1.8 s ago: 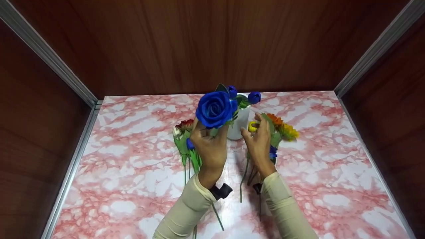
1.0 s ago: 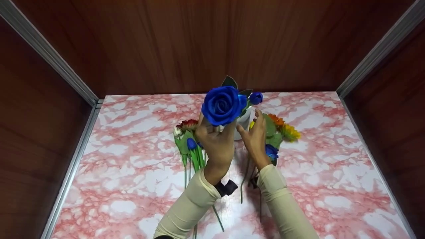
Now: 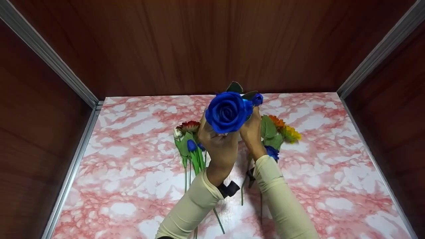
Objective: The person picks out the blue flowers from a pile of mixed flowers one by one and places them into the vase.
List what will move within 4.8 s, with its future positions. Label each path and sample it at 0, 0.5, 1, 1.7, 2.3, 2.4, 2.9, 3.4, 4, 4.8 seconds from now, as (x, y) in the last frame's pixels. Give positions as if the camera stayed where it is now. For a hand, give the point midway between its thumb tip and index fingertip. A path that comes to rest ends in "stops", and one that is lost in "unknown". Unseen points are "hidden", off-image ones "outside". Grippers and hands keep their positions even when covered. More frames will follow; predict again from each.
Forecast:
blue rose: (227, 113) (232, 116) (234, 108) (234, 99) (238, 98) (238, 98) (237, 102) (237, 102) stops
left hand: (235, 107) (240, 108) (241, 103) (240, 103) (243, 101) (242, 102) (241, 110) (241, 109) (239, 112) (238, 118)

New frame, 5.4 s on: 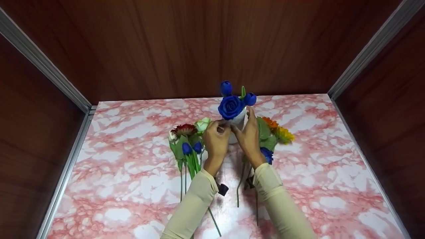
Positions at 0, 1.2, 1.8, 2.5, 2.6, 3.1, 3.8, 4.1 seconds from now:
blue rose: (267, 155) (267, 155) (267, 155) (265, 158) (264, 158) (265, 156) (270, 145) (274, 144)
left hand: (231, 122) (236, 149) (251, 168) (261, 187) (261, 187) (259, 185) (257, 175) (253, 171)
right hand: (243, 113) (251, 147) (261, 163) (266, 172) (266, 172) (267, 169) (264, 159) (262, 155)

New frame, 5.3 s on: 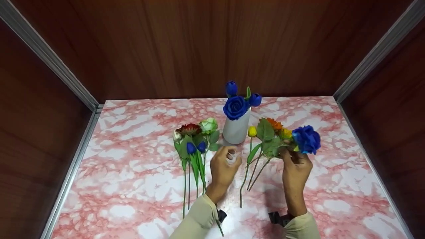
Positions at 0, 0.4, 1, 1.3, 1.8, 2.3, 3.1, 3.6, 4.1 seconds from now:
blue rose: (305, 140) (313, 136) (314, 133) (311, 131) (304, 127) (297, 126) (270, 112) (265, 105) (259, 99)
left hand: (242, 151) (237, 144) (232, 133) (233, 126) (236, 119) (239, 114) stops
right hand: (285, 145) (293, 142) (300, 126) (301, 123) (296, 119) (289, 117) (264, 118) (261, 115) (258, 111)

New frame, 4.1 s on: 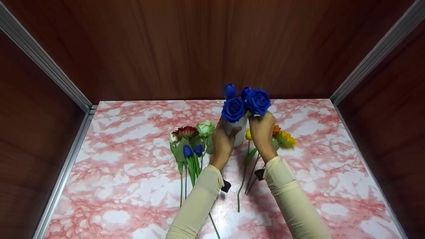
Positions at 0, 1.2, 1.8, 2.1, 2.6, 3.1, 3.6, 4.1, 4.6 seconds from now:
left hand: (236, 118) (235, 117) (236, 117) (236, 118) (236, 118) (235, 118) (234, 128) (226, 146) (210, 159)
right hand: (256, 114) (252, 104) (254, 107) (252, 108) (253, 111) (253, 123) (246, 136) (234, 160) (221, 180)

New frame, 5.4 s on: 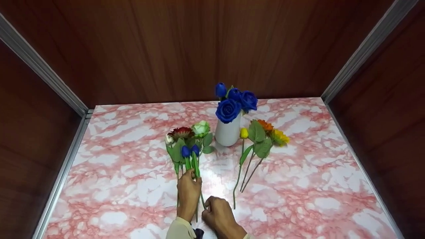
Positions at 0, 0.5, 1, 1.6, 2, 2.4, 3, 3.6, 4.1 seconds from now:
blue tulip: (186, 152) (200, 142) (247, 153) (263, 152) (298, 150) (315, 150) (336, 145) (342, 139) (335, 136)
left hand: (201, 172) (203, 165) (231, 173) (232, 168) (218, 153) (219, 145) (220, 138) (223, 131) (227, 126)
right hand: (211, 207) (212, 203) (235, 164) (250, 160) (276, 152) (292, 145) (310, 134) (314, 122) (309, 120)

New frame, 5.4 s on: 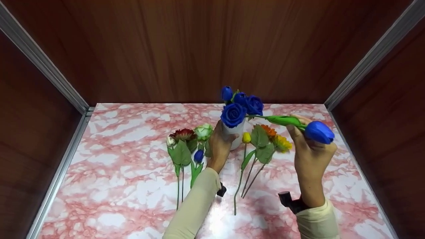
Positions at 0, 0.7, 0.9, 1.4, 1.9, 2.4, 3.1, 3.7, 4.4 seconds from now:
blue tulip: (317, 131) (292, 119) (284, 120) (271, 119) (263, 117) (257, 111) (259, 109) (261, 112) (260, 113)
right hand: (297, 120) (278, 117) (272, 119) (263, 122) (258, 121) (253, 116) (255, 115) (252, 112) (257, 122)

